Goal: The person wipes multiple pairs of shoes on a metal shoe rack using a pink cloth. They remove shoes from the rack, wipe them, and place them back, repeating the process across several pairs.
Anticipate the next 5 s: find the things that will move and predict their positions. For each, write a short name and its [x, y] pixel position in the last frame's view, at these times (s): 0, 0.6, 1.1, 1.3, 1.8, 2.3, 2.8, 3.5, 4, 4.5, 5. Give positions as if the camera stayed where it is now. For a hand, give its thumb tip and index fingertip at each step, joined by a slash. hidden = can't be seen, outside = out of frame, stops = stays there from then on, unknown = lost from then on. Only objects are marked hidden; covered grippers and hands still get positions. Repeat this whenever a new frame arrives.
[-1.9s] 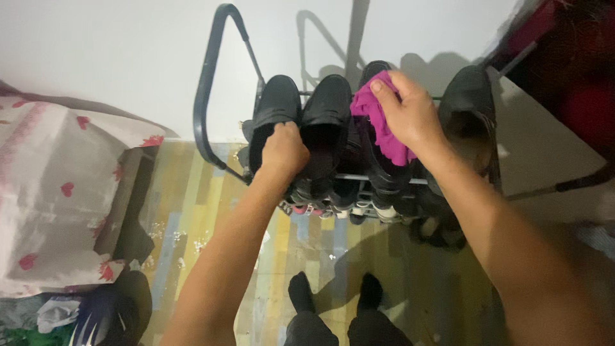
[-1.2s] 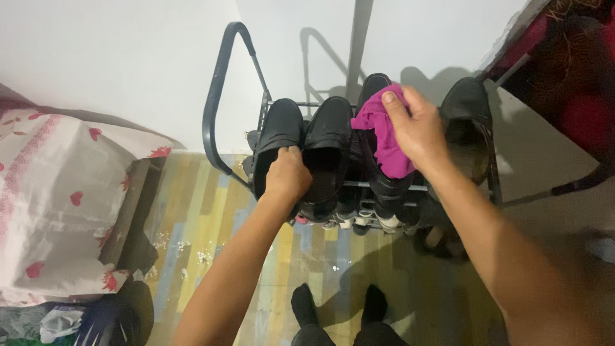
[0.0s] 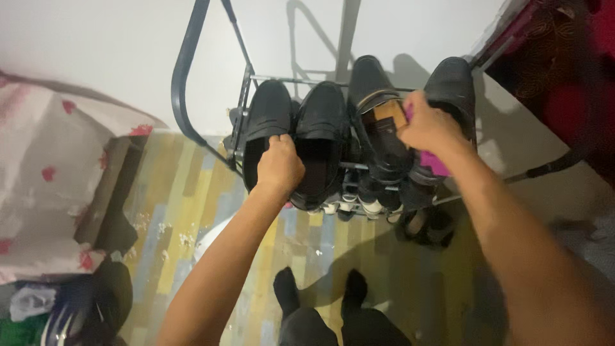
pink cloth: [432, 161] [419, 285] [304, 310] [280, 305] [285, 263] [285, 251] [285, 251] [301, 222] [299, 82] [258, 98] [323, 111]
pair of plain black loafers: [294, 142] [274, 256] [227, 293] [220, 284] [227, 275] [242, 272] [250, 265] [251, 236] stops
pair of black shoes with tan trim: [413, 117] [394, 240] [306, 276] [281, 276] [278, 255] [283, 246] [281, 250] [292, 245] stops
left hand: [291, 155]/[285, 145] [265, 281]/[260, 255] [228, 313]/[220, 297] [226, 299]/[220, 292] [236, 285]/[229, 282] [249, 280]/[244, 279] [254, 265]/[251, 260] [270, 210]/[273, 193] [292, 161]/[262, 136] [300, 172]/[266, 146] [300, 172]/[269, 147]
right hand: [401, 131]/[409, 106] [406, 287]/[410, 263] [305, 310]/[300, 295] [280, 306]/[277, 290] [285, 269]/[281, 256] [287, 256]/[285, 247] [285, 251]/[285, 245] [312, 222]/[309, 215] [306, 92]/[300, 86] [271, 101]/[268, 95] [340, 106]/[341, 103]

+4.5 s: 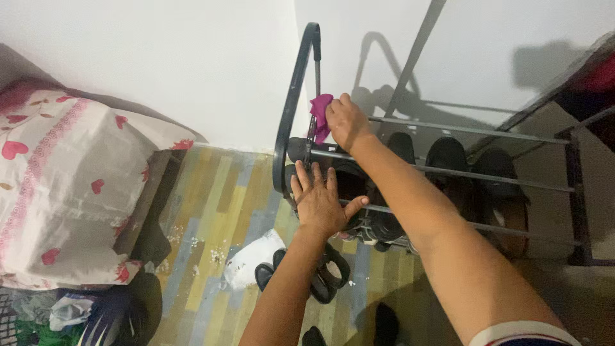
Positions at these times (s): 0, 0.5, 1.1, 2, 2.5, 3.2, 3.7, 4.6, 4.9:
pink cloth: [321, 115] [389, 133] [452, 115] [406, 133] [395, 120] [412, 126] [425, 127] [388, 83] [304, 40]
left hand: [369, 200]/[329, 167] [369, 199]/[332, 168] [438, 122]/[424, 106] [394, 88]/[391, 103] [388, 68]/[387, 75] [361, 102]/[373, 104] [380, 111]/[366, 112] [345, 72]/[339, 50] [301, 76]/[295, 76]
right hand: [334, 120]/[332, 112] [411, 129]/[411, 126] [477, 100]/[460, 94] [431, 123]/[419, 123] [432, 115]/[424, 111] [480, 99]/[498, 83] [482, 106]/[500, 96] [409, 72]/[385, 68] [321, 52]/[302, 37]

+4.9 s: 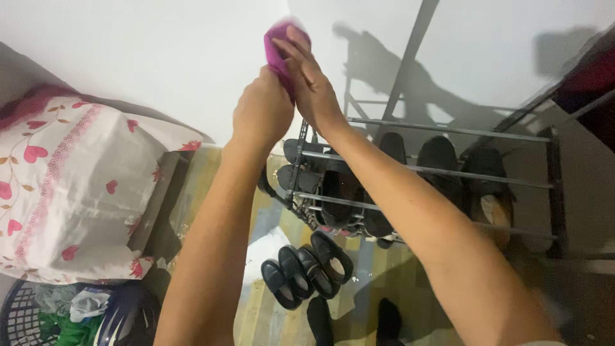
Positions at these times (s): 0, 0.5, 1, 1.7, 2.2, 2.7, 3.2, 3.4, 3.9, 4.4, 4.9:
pink cloth: [280, 48] [300, 56] [286, 80] [289, 190] [269, 203] [321, 97] [301, 146] [297, 159] [351, 98] [320, 126] [454, 137]
left hand: [280, 83]/[275, 82] [282, 98]/[280, 94] [273, 58]/[257, 37] [287, 95]/[272, 46] [283, 95]/[269, 44] [291, 95]/[264, 49] [282, 95]/[268, 47] [281, 96]/[269, 46] [318, 119]/[318, 76] [302, 146]/[288, 124] [299, 144]/[289, 125]
right hand: [296, 59]/[278, 44] [311, 38]/[295, 48] [260, 128]/[251, 111] [280, 216]/[267, 206] [280, 201]/[273, 184] [302, 106]/[294, 93] [300, 166]/[281, 164] [306, 180]/[282, 181] [355, 89]/[350, 79] [334, 121]/[322, 108] [473, 147]/[457, 123]

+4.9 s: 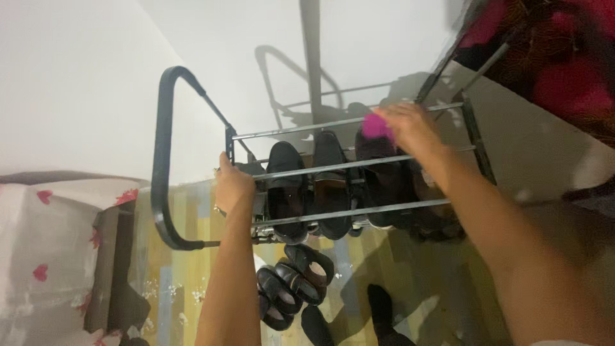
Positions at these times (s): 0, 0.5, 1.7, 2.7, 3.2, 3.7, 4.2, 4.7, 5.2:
pink cloth: [377, 126] [415, 120] [394, 119] [291, 170] [423, 160] [350, 168] [284, 168] [418, 159] [439, 125]
left hand: [236, 171]/[221, 154] [232, 168]/[219, 153] [232, 163]/[222, 149] [235, 165]/[229, 158] [237, 161]/[234, 157] [229, 164]/[224, 158] [233, 164]/[232, 160] [233, 162]/[228, 157] [229, 162]/[222, 159]
right hand: [395, 131]/[375, 113] [417, 122]/[408, 111] [414, 120]/[390, 103] [256, 178]/[247, 168] [443, 162]/[435, 147] [351, 170]/[346, 163] [258, 181]/[248, 164] [422, 164]/[420, 142] [486, 110]/[476, 103]

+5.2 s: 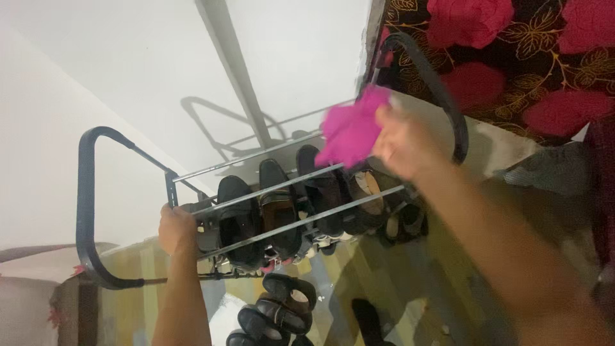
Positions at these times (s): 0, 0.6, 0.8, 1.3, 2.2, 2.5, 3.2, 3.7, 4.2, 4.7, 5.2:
pink cloth: [352, 130] [393, 71] [418, 40] [400, 44] [434, 123] [442, 157] [392, 160] [368, 115] [404, 184] [399, 194] [293, 221]
left hand: [177, 209]/[171, 208] [277, 198]/[270, 188] [271, 196]/[269, 191] [273, 196]/[272, 190] [271, 193]/[270, 187] [269, 193]/[267, 188] [264, 194]/[263, 188] [262, 199]/[264, 193] [263, 194]/[264, 189] [261, 199]/[267, 186] [261, 192]/[270, 183]
right hand: [383, 108]/[377, 104] [396, 45]/[397, 42] [378, 80]/[382, 74] [373, 86]/[374, 69] [447, 136]/[441, 109] [451, 190]/[459, 170] [417, 179]/[396, 172] [384, 131]/[366, 123] [427, 204]/[416, 188] [397, 220]/[391, 206] [284, 238]/[272, 223]

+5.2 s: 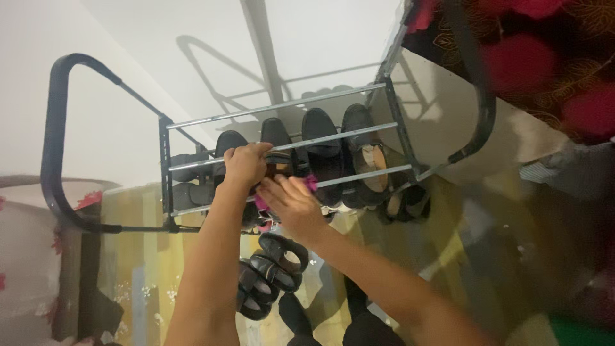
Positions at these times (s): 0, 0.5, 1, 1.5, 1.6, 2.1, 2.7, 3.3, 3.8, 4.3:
pink cloth: [288, 188] [374, 175] [200, 224] [204, 226] [229, 211] [377, 173] [345, 139] [213, 176] [322, 155] [275, 291]
left hand: [260, 155]/[270, 147] [262, 158]/[272, 150] [273, 161]/[279, 155] [273, 162]/[283, 150] [271, 162]/[280, 148] [261, 162]/[268, 142] [210, 192]/[180, 177] [199, 193]/[166, 184] [194, 213]/[161, 194] [203, 338]/[191, 331]
right hand: [277, 205]/[266, 188] [375, 183]/[366, 163] [218, 245]/[200, 220] [224, 239]/[203, 217] [254, 222]/[239, 211] [390, 171]/[381, 150] [343, 152]/[327, 135] [241, 175]/[213, 173] [335, 154]/[322, 145] [284, 274]/[277, 271]

